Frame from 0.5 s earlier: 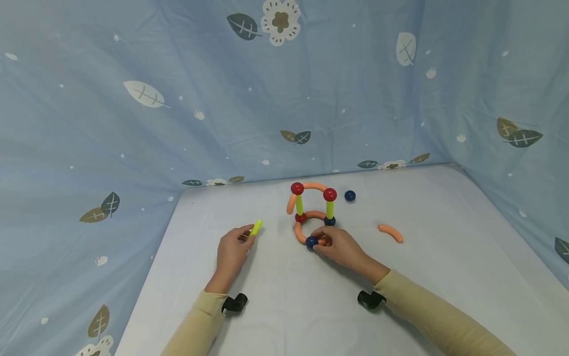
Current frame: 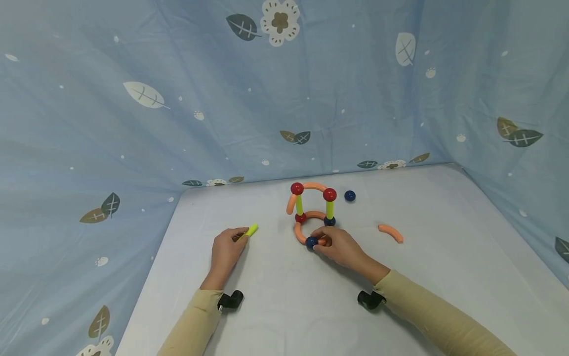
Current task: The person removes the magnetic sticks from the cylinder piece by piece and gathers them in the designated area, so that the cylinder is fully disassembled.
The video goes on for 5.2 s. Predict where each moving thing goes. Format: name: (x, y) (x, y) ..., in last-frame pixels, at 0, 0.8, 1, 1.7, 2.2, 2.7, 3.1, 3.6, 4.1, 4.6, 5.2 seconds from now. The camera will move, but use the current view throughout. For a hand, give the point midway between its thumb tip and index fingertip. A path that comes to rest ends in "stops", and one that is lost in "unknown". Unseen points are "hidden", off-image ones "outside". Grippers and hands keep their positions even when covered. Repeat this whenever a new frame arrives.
orange curved magnetic stick: (291, 204) (291, 204) (291, 204) (291, 204) (291, 204) (291, 204) (292, 209) (294, 216) (294, 216) (294, 216) (294, 221)
red magnetic ball: (297, 189) (297, 189) (297, 189) (297, 189) (297, 189) (297, 189) (295, 193) (294, 199) (294, 198) (294, 198) (291, 203)
left hand: (244, 235) (245, 234) (247, 232) (268, 230) (290, 239) (295, 241) (298, 246) (299, 250) (288, 235) (293, 231) (293, 230)
right hand: (312, 245) (312, 245) (313, 243) (326, 239) (332, 233) (332, 231) (333, 226) (333, 224) (326, 242) stops

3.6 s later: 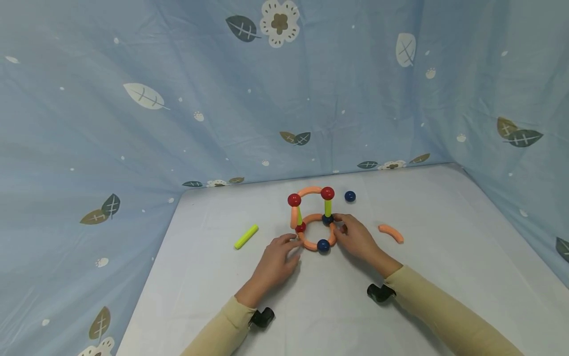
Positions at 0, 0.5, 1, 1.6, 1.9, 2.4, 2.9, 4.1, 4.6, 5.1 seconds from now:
orange curved magnetic stick: (294, 217) (294, 217) (294, 217) (294, 222) (296, 224) (302, 230) (308, 233) stops
red magnetic ball: (294, 200) (294, 199) (294, 199) (291, 204) (291, 206) (291, 215) (295, 221) stops
left hand: (299, 251) (288, 235) (293, 232) (293, 231) (294, 234) (296, 242) (299, 247) (285, 239) (280, 226) (289, 223)
right hand: (333, 224) (326, 243) (322, 248) (324, 247) (328, 244) (332, 237) (333, 232) (331, 231) (321, 233) (315, 233)

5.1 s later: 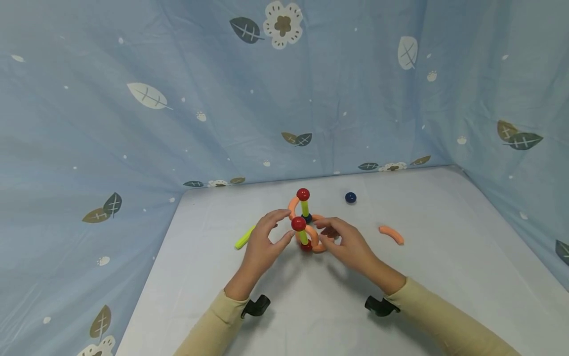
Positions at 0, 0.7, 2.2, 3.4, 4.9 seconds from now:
orange curved magnetic stick: (313, 234) (316, 230) (317, 232) (372, 235) (410, 227)
left hand: (290, 223) (301, 223) stops
right hand: (316, 234) (311, 231) (314, 236) (369, 237) (408, 226)

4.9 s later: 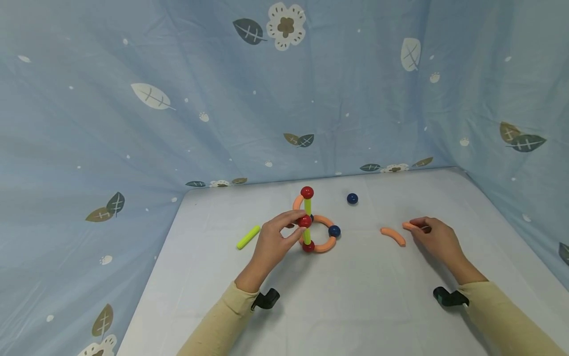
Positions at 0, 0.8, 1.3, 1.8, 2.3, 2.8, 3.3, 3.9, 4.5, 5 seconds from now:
left hand: (305, 222) (304, 222) (304, 222) (299, 218) (292, 216) (294, 215) (296, 216) stops
right hand: (410, 227) (411, 226) (408, 223) (390, 224) (363, 229) (333, 230) (306, 226) stops

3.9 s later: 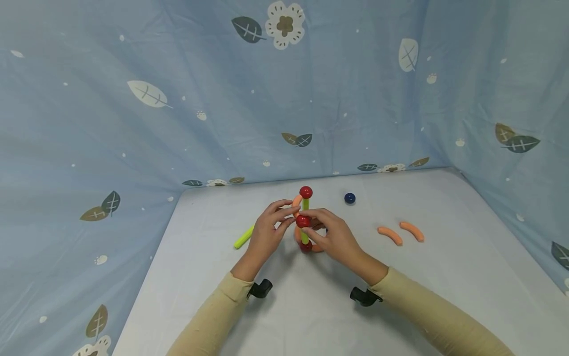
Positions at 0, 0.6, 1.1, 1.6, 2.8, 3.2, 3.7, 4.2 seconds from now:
left hand: (296, 215) (296, 215) (297, 217) (297, 216) (299, 217) (298, 219) (296, 221) (300, 232)

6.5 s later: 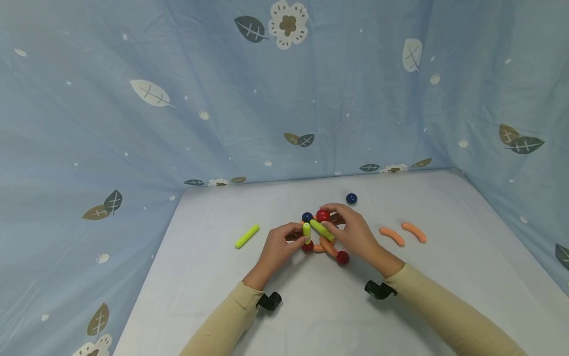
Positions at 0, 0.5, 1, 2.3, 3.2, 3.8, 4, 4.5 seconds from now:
red magnetic ball: (323, 216) (340, 197) stops
right hand: (321, 218) (339, 197) (341, 196) (345, 197) (347, 213) (341, 243) (338, 254) (339, 262)

